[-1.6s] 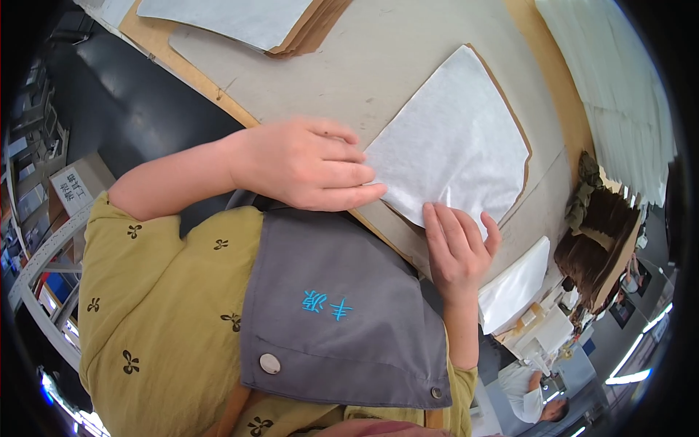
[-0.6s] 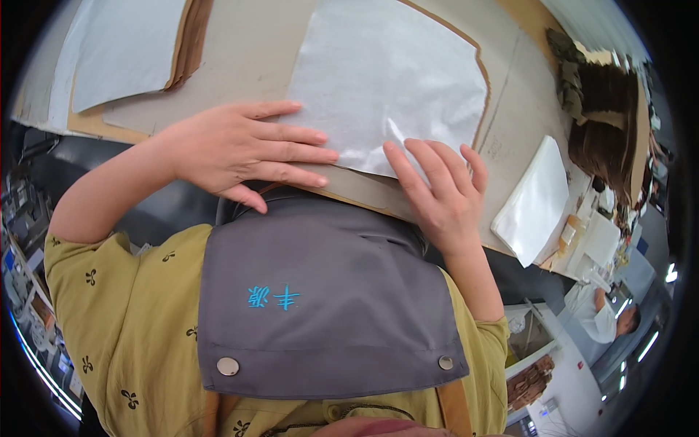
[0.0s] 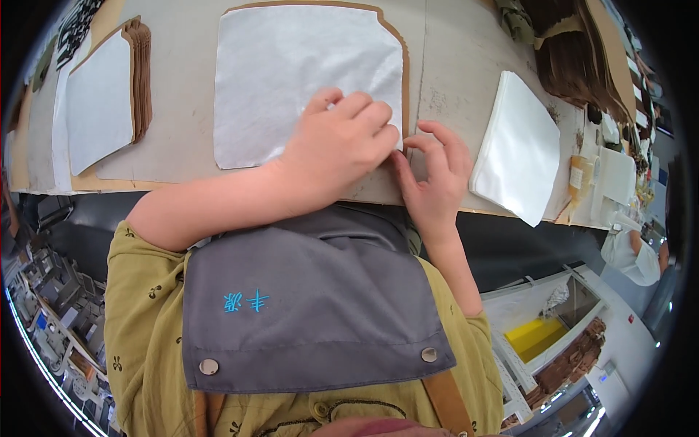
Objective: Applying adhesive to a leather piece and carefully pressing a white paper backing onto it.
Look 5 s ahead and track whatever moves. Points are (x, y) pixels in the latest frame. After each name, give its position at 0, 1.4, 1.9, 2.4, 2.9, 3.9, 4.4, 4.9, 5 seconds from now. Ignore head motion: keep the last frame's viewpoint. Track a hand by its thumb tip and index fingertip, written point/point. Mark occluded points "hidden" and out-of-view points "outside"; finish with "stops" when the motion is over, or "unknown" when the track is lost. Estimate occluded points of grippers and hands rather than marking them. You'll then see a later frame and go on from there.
white paper backing sheet: (308, 85) (313, 87) (309, 83) (310, 87) (313, 82) (317, 76) stops
left hand: (368, 152)/(383, 131) (349, 85)/(368, 29) (346, 186)/(375, 101) (310, 222)/(338, 151) (384, 173)/(394, 105) (377, 143)/(392, 94) (393, 106)/(388, 32) (358, 130)/(339, 41) (342, 139)/(319, 52)
right hand: (395, 155)/(409, 141) (411, 134)/(398, 120) (410, 144)/(397, 128) (414, 143)/(400, 127) (408, 140)/(401, 124) (415, 104)/(406, 85) (434, 93)/(434, 77) (435, 89)/(437, 77) (437, 87)/(439, 76)

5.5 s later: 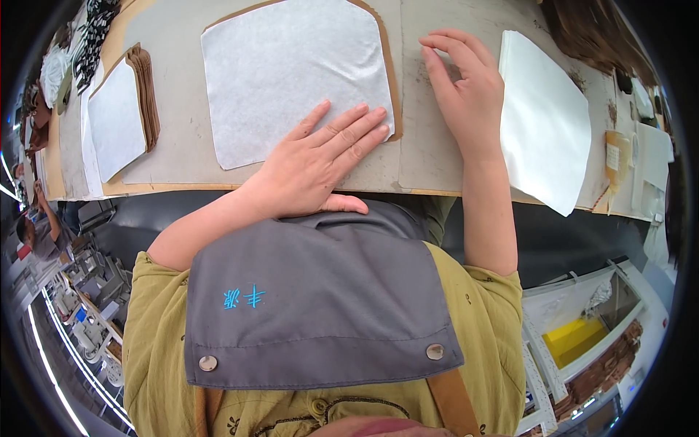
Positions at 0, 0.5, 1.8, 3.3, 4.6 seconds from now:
left hand: (367, 217)/(381, 127) (379, 173)/(382, 94) (374, 133)/(378, 127) (377, 221)/(394, 129) (266, 86)/(232, 40)
right hand: (428, 53)/(427, 44) (425, 55)/(427, 47) (417, 151)/(410, 138) (423, 145)/(415, 133) (276, 106)/(277, 43)

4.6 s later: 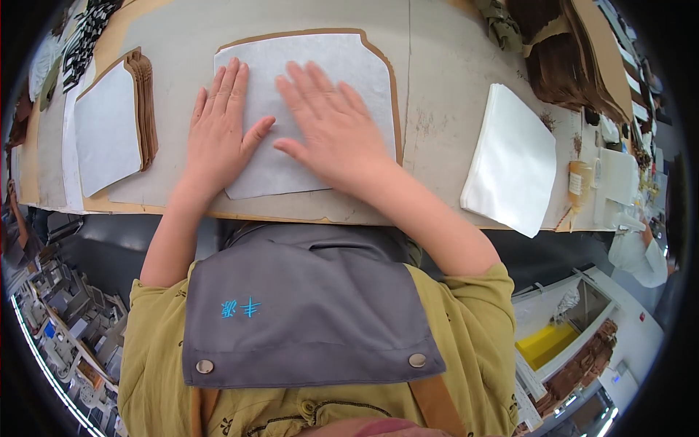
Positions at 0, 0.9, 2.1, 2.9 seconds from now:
left hand: (271, 118)/(241, 66) (267, 120)/(241, 68) (258, 213)/(259, 182) (232, 203)/(223, 162)
right hand: (282, 141)/(290, 79) (346, 118)/(379, 62) (376, 219)/(411, 169) (511, 208)/(522, 200)

